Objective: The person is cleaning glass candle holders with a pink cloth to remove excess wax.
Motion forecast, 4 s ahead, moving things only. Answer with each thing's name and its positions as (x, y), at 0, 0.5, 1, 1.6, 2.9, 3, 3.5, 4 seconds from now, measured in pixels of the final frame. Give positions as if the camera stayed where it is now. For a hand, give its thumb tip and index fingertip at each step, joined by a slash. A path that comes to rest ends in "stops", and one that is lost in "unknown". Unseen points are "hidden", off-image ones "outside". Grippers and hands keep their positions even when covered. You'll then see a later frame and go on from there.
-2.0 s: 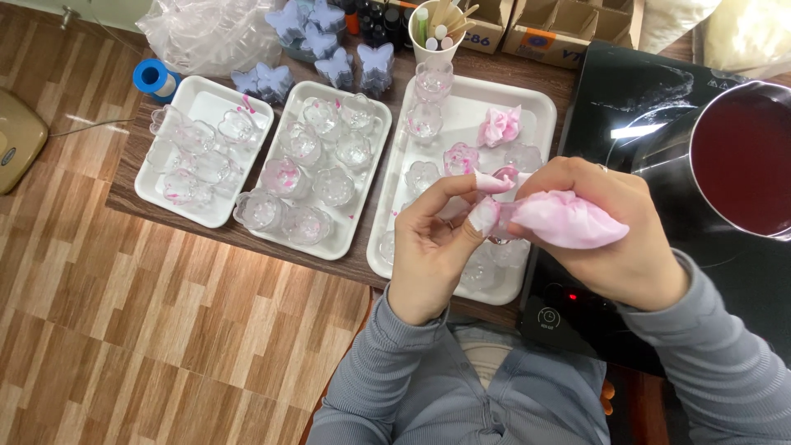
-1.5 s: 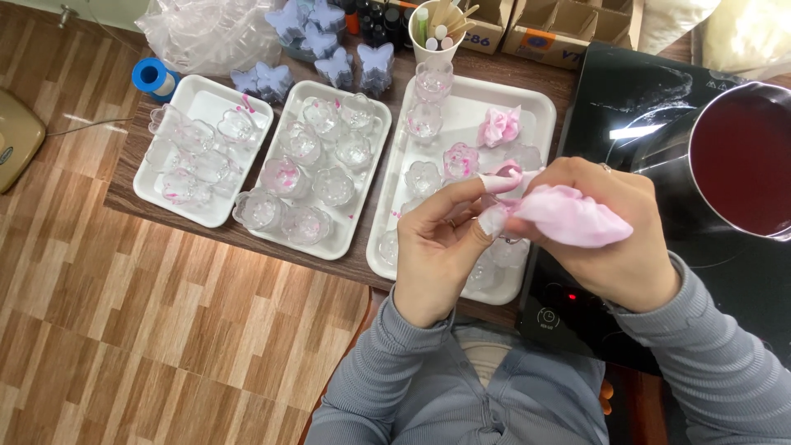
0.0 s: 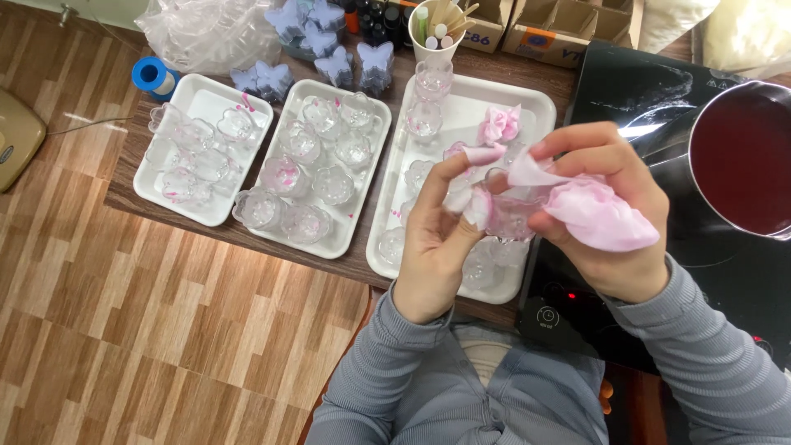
pink cloth: (593, 213) (588, 209) (560, 231) (589, 214) (605, 220) (605, 223) (574, 227) (525, 200)
clear glass candle holder: (501, 204) (494, 197) (493, 201) (503, 208) (516, 216) (525, 217) (495, 201) (482, 197)
left hand: (488, 201)/(489, 151) (469, 196)/(469, 145) (476, 200)/(489, 154) (478, 199)/(503, 168) (487, 207)/(506, 168) (534, 245)/(524, 171) (473, 211)/(483, 154) (473, 206)/(475, 161)
right hand: (526, 222)/(558, 174) (565, 224)/(551, 167) (511, 249)/(518, 190) (526, 207)/(544, 177) (556, 195)/(554, 202) (553, 195)/(558, 197) (580, 215)/(564, 164) (515, 222)/(515, 188)

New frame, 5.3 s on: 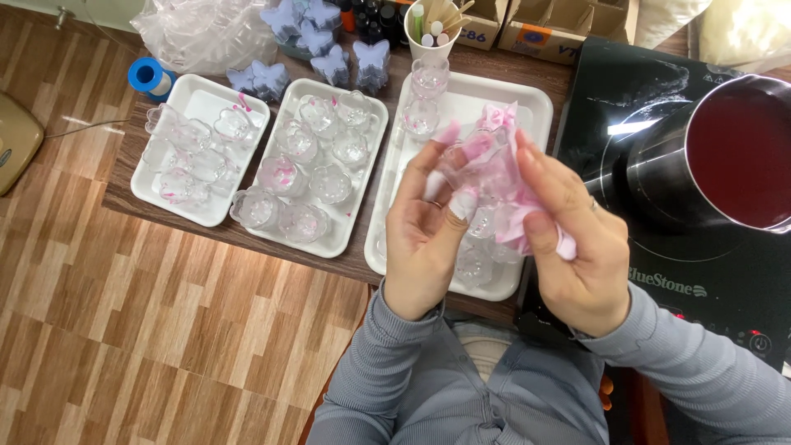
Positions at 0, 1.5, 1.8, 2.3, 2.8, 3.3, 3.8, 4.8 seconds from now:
pink cloth: (524, 210) (527, 237) (530, 234) (542, 222) (540, 227) (526, 229) (536, 244) (544, 243)
clear glass candle holder: (486, 173) (488, 197) (488, 197) (490, 195) (481, 189) (484, 198) (491, 197) (496, 206)
left hand: (473, 198)/(450, 129) (471, 209)/(466, 150) (474, 208)/(469, 150) (483, 213)/(473, 148) (462, 204)/(460, 145) (500, 230)/(461, 153) (504, 238)/(446, 143) (491, 237)/(449, 156)
right hand: (530, 209)/(526, 151) (540, 227)/(527, 207) (541, 225)/(526, 207) (523, 242)/(500, 221) (520, 243)/(499, 231) (540, 224)/(528, 183) (546, 242)/(513, 174) (534, 238)/(505, 195)

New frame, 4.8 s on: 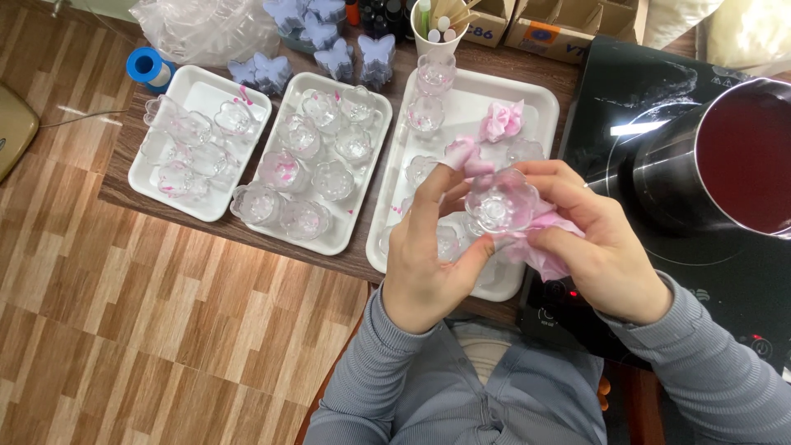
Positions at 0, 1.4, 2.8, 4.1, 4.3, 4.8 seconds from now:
pink cloth: (548, 242) (483, 121) (474, 130) (453, 174) (462, 185) (514, 174)
clear glass candle holder: (501, 204) hidden (467, 115) stops
left hand: (495, 236)/(454, 153) (469, 128)/(468, 75) (421, 119)/(426, 112) (440, 155)/(445, 125) (436, 159)/(432, 135) (473, 194)/(464, 145)
right hand: (538, 237)/(509, 193) (506, 103)/(488, 86) (516, 113)/(506, 58) (498, 258)/(454, 220) (540, 185)/(533, 139) (547, 176)/(551, 164)

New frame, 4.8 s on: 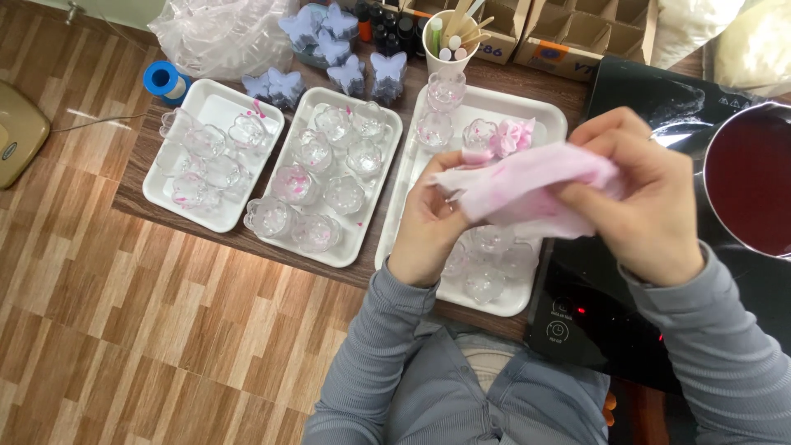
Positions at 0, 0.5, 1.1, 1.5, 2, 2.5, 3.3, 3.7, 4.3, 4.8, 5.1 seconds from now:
pink cloth: (529, 188) (549, 194) (589, 145) (577, 137) (585, 134) (583, 133) (610, 131) (528, 198) (527, 221) (578, 199) (563, 208)
clear glass candle holder: (446, 89) (446, 89) (446, 89) (446, 89) (446, 89) (446, 89) (480, 125) (491, 177) (498, 186) (509, 200) (507, 206)
left hand: (488, 206)/(479, 158) (519, 205)/(515, 171) (427, 157)/(410, 124) (449, 150)/(424, 107) (441, 159)/(428, 120) (460, 119)/(425, 73) (469, 135)/(469, 102) (493, 198)/(488, 147) (481, 202)/(484, 152) (495, 210)/(505, 160) (493, 217)/(504, 163)
right hand: (561, 191)/(565, 180) (561, 175)/(540, 124) (591, 146)/(608, 83) (578, 132)/(597, 75) (589, 127)/(606, 76) (584, 124)/(603, 79) (612, 121)/(639, 73) (527, 217)/(526, 190) (530, 247)/(529, 238) (578, 212)/(583, 173) (552, 233)/(555, 192)

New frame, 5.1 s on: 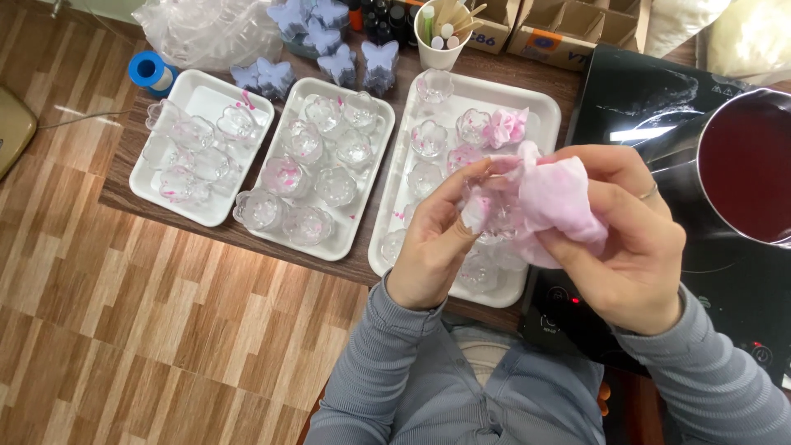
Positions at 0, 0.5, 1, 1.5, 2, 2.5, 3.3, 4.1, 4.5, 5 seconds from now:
pink cloth: (556, 204) (562, 201) (558, 204) (567, 206) (590, 203) (569, 195) (552, 204) (563, 202) stops
clear glass candle holder: (499, 203) (506, 200) (503, 201) (511, 207) (526, 214) (514, 210) (501, 210) stops
left hand: (485, 215)/(496, 160) (498, 209)/(503, 157) (495, 210)/(500, 159) (507, 213)/(518, 163) (506, 224)/(516, 173) (512, 224)/(511, 164) (494, 219)/(496, 160) (504, 220)/(512, 166) stops
right hand: (545, 230)/(548, 189) (533, 233)/(539, 180) (526, 231)/(539, 186) (522, 218)/(549, 187) (570, 201)/(590, 181) (548, 203)/(559, 175) (535, 234)/(537, 170) (552, 217)/(548, 167) (550, 222)/(546, 173) (543, 222)/(546, 176)

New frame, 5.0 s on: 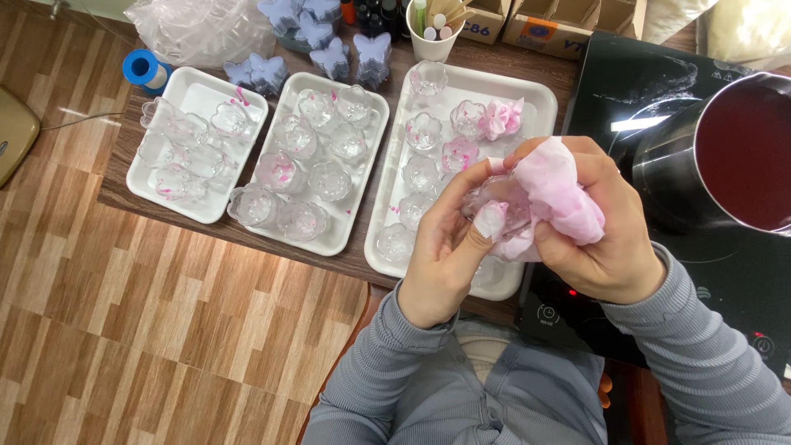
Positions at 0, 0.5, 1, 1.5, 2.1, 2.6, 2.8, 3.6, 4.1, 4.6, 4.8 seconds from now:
pink cloth: (555, 195) (563, 193) (563, 201) (570, 201) (570, 204) (563, 201) (563, 199) (563, 185) (581, 197) (593, 190) (553, 211)
clear glass candle holder: (501, 204) (507, 210) (500, 207) (503, 212) (504, 211) (498, 211) (500, 213) (524, 215) (528, 227) (496, 208) (510, 215)
left hand: (501, 214)/(506, 163) (514, 224)/(513, 167) (499, 224)/(502, 165) (509, 227)/(500, 160) (512, 225)/(509, 165) (500, 221)/(496, 162) (502, 225)/(496, 164) (524, 254)/(504, 203) (524, 237)/(531, 212) (464, 212)/(488, 161) (480, 207)/(516, 177)
right hand: (539, 213)/(540, 166) (541, 206)/(546, 168) (533, 234)/(535, 163) (543, 222)/(543, 176) (541, 230)/(545, 173) (569, 240)/(534, 163) (552, 232)/(533, 168) (598, 207)/(526, 152) (593, 195)/(547, 186) (659, 172)/(568, 139) (516, 244)/(520, 161)

